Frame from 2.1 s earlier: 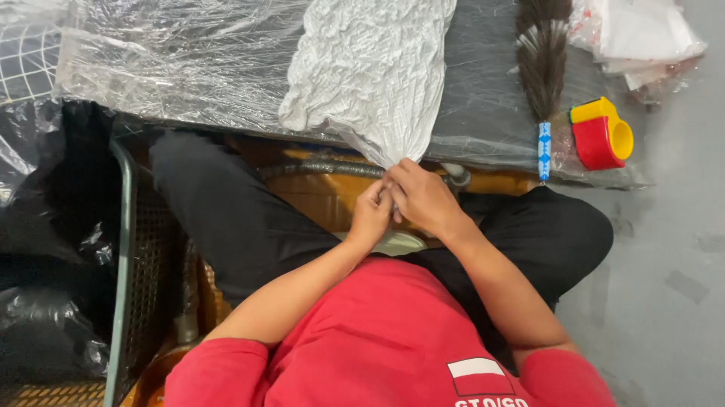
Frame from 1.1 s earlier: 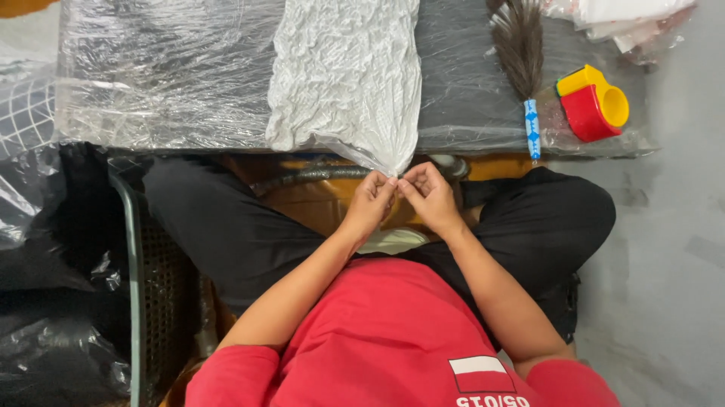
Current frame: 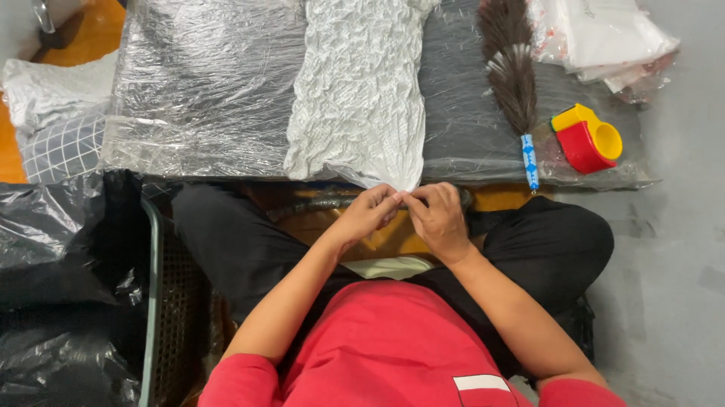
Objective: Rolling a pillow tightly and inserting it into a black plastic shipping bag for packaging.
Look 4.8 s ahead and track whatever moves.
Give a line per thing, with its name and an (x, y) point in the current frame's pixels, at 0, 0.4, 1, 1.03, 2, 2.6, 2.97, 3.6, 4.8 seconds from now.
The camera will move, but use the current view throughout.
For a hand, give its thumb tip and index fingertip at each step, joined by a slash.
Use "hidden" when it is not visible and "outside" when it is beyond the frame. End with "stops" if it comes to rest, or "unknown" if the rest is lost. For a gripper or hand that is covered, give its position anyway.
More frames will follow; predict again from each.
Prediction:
white pillow in clear plastic: (360, 77) (365, 76) (375, 68) (376, 70) (376, 60) (380, 33) (383, 19) (379, 10) (389, 23)
left hand: (399, 194)/(401, 205) (398, 191)/(396, 202) (420, 190)/(429, 155) (418, 186)/(427, 153) (413, 143)/(420, 84) (406, 166)/(417, 140) (393, 129)/(411, 92) (408, 122)/(387, 84) (412, 139)/(411, 58)
right hand: (409, 199)/(402, 193) (403, 199)/(400, 191) (435, 162)/(424, 152) (434, 161)/(424, 151) (408, 155)/(422, 108) (418, 115)/(441, 84) (419, 108)/(441, 75) (417, 116)/(428, 89) (412, 63)/(425, 85)

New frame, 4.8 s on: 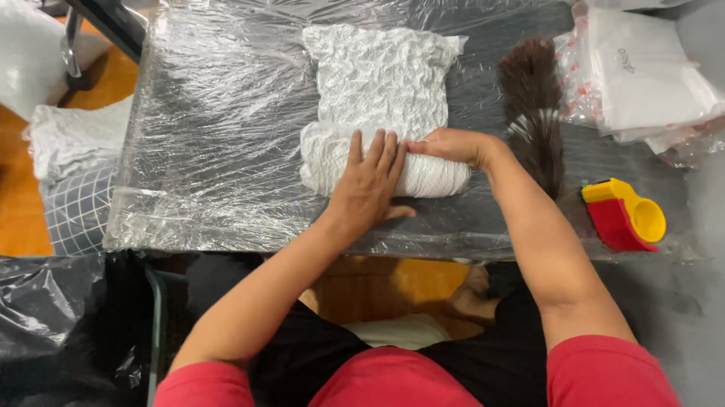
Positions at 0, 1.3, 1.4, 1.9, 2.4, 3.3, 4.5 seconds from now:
white pillow in clear plastic: (383, 113) (377, 110) (376, 110) (377, 124) (375, 158) (391, 172) (392, 174)
left hand: (409, 216)/(404, 144) (398, 190)/(381, 145) (401, 186)/(382, 138) (373, 205)/(371, 132) (373, 237)/(367, 182) (379, 197)/(364, 182) (393, 211)/(375, 147)
right hand: (406, 145)/(421, 162) (406, 192)/(415, 127) (408, 186)/(411, 127) (400, 196)/(411, 140) (405, 237)/(412, 178) (427, 194)/(425, 183) (425, 173)/(423, 137)

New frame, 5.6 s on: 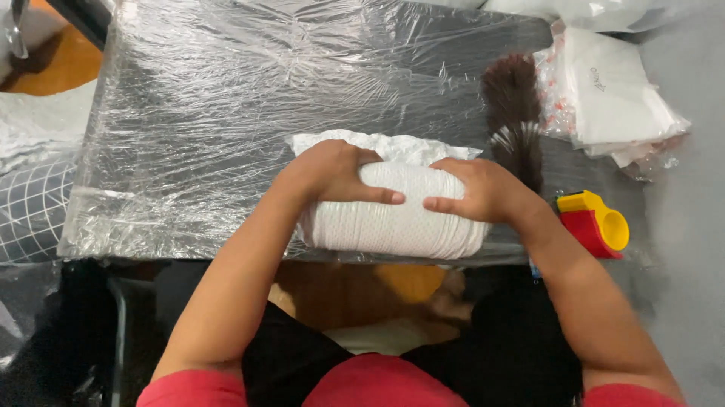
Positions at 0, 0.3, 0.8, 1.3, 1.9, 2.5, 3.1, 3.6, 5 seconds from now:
white pillow in clear plastic: (392, 199) (396, 192) (399, 188) (396, 185) (393, 179) (393, 188) (397, 218) (401, 220) (417, 157)
left hand: (400, 200)/(378, 171) (399, 164)/(376, 159) (401, 150)/(380, 154) (402, 136)/(376, 124) (402, 116)/(366, 139) (400, 133)/(370, 141) (401, 276)/(380, 161) (389, 280)/(381, 193) (391, 211)/(406, 138)
right hand: (425, 204)/(429, 172) (425, 164)/(423, 159) (408, 133)/(398, 138) (396, 131)/(403, 152) (379, 120)/(405, 138) (384, 128)/(401, 149) (398, 224)/(419, 179) (395, 240)/(418, 191) (428, 204)/(435, 135)

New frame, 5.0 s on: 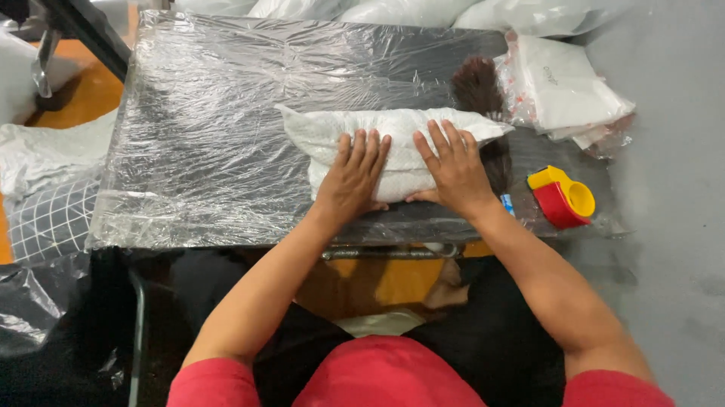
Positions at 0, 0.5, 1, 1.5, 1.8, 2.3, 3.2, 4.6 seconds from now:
white pillow in clear plastic: (399, 155) (400, 157) (402, 150) (405, 147) (407, 147) (401, 147) (401, 145) (384, 149)
red and yellow tape dispenser: (561, 197) (561, 197) (561, 197) (561, 197) (561, 197) (561, 197) (610, 138) (392, 132)
left hand: (379, 208)/(387, 138) (381, 212)/(389, 141) (383, 203)/(402, 139) (388, 182)/(403, 147) (392, 179)/(409, 148) (389, 176)/(408, 154) (383, 171)/(406, 150) (379, 171)/(395, 149)
right hand: (413, 198)/(413, 132) (413, 204)/(414, 139) (406, 192)/(418, 135) (412, 191)/(430, 136) (417, 193)/(428, 139) (528, 161)/(549, 141) (628, 145)/(620, 144) (399, 106)/(414, 132)

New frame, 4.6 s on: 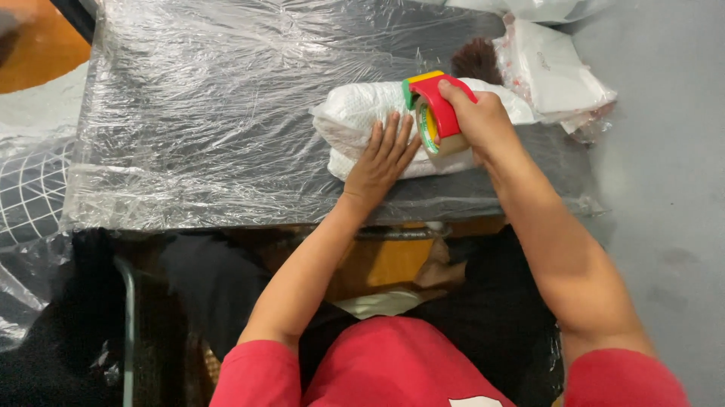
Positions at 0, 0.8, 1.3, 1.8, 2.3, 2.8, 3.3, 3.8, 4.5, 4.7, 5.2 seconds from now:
white pillow in clear plastic: (410, 129) (409, 128) (409, 129) (412, 126) (412, 140) (435, 157) (444, 162) stops
red and yellow tape dispenser: (437, 112) (437, 113) (435, 128) (441, 182) (452, 241) (444, 258) (441, 263) (437, 267) (437, 259) (440, 257) (425, 265)
left hand: (403, 152)/(422, 129) (397, 147)/(407, 120) (396, 145)/(405, 119) (395, 140)/(404, 115) (396, 188)/(402, 125) (413, 182)/(425, 154) (415, 196)/(427, 171) (440, 224)/(422, 181) (438, 212)/(423, 179) stops
right hand: (433, 84)/(441, 112) (422, 93)/(422, 121) (419, 118)/(418, 142) (436, 177)/(432, 197) (443, 241)/(437, 256) (446, 262)/(437, 276) (435, 268)/(433, 288) (429, 269)/(429, 292) (435, 255)/(433, 272) (439, 248)/(435, 265) (431, 257)/(426, 274)

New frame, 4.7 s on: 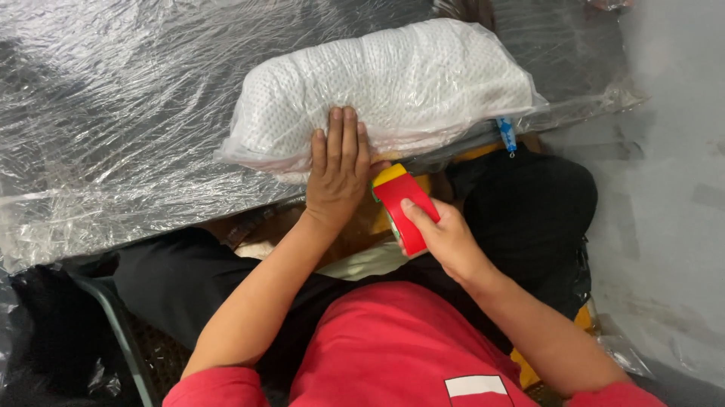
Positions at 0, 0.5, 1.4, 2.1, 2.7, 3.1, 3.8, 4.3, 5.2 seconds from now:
white pillow in clear plastic: (383, 97) (383, 91) (376, 94) (375, 98) (377, 96) (373, 94) (363, 117) (373, 98) (366, 116)
red and yellow tape dispenser: (404, 209) (395, 216) (578, 57) (572, 83) stops
left hand: (391, 159)/(360, 120) (393, 153)/(361, 114) (394, 150)/(351, 100) (392, 151)/(354, 101) (395, 150)/(355, 95) (389, 155)/(379, 94) (359, 163)/(373, 118) (281, 109)/(258, 102) (284, 101)/(287, 106)
right hand: (402, 200)/(403, 218) (401, 206)/(400, 224) (557, 69)/(585, 79) outside (332, 13)/(362, 26) (335, 12)/(364, 24) (353, 41)/(386, 65) (409, 60)/(421, 93) (395, 30)/(396, 43)

